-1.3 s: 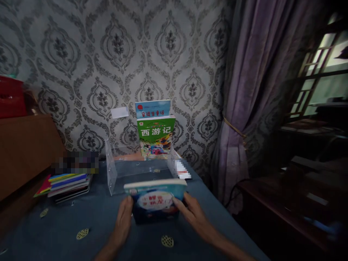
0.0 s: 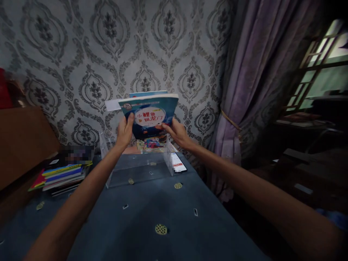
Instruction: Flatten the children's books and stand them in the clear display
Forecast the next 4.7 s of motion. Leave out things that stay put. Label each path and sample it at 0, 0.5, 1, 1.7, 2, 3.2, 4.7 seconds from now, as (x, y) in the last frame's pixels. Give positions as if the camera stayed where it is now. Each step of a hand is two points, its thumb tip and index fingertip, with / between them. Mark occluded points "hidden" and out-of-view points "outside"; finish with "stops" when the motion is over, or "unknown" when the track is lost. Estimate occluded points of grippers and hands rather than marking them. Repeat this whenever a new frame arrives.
blue carp picture book: (148, 117) (152, 117) (152, 118) (149, 125) (151, 128) stops
left hand: (133, 114)/(137, 120) (137, 111)/(138, 118) (140, 111)/(139, 118) (138, 120)/(127, 114) (139, 121)/(132, 118) (139, 119)/(133, 118) (137, 116)/(132, 113)
right hand: (163, 126)/(163, 126) (162, 123)/(162, 122) (162, 124)/(162, 125) (162, 130)/(165, 130) (166, 130)/(166, 126) (167, 130)/(163, 127) (162, 116)/(161, 108)

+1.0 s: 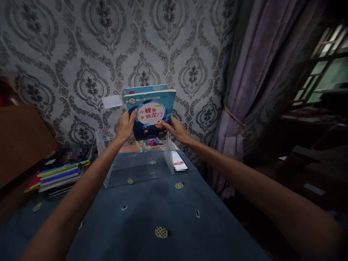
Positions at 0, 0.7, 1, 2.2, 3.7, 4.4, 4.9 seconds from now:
blue carp picture book: (151, 115) (147, 123) (150, 126) stops
left hand: (137, 108)/(137, 115) (136, 117)/(124, 111) (137, 119)/(130, 116) (136, 116)/(131, 115) (134, 113)/(129, 109) (132, 111)/(129, 105) (134, 134)/(132, 133)
right hand: (161, 122)/(162, 123) (162, 127)/(164, 128) (166, 128)/(166, 123) (167, 127)/(162, 125) (162, 113)/(160, 104) (163, 112)/(165, 100) (165, 136)/(163, 127)

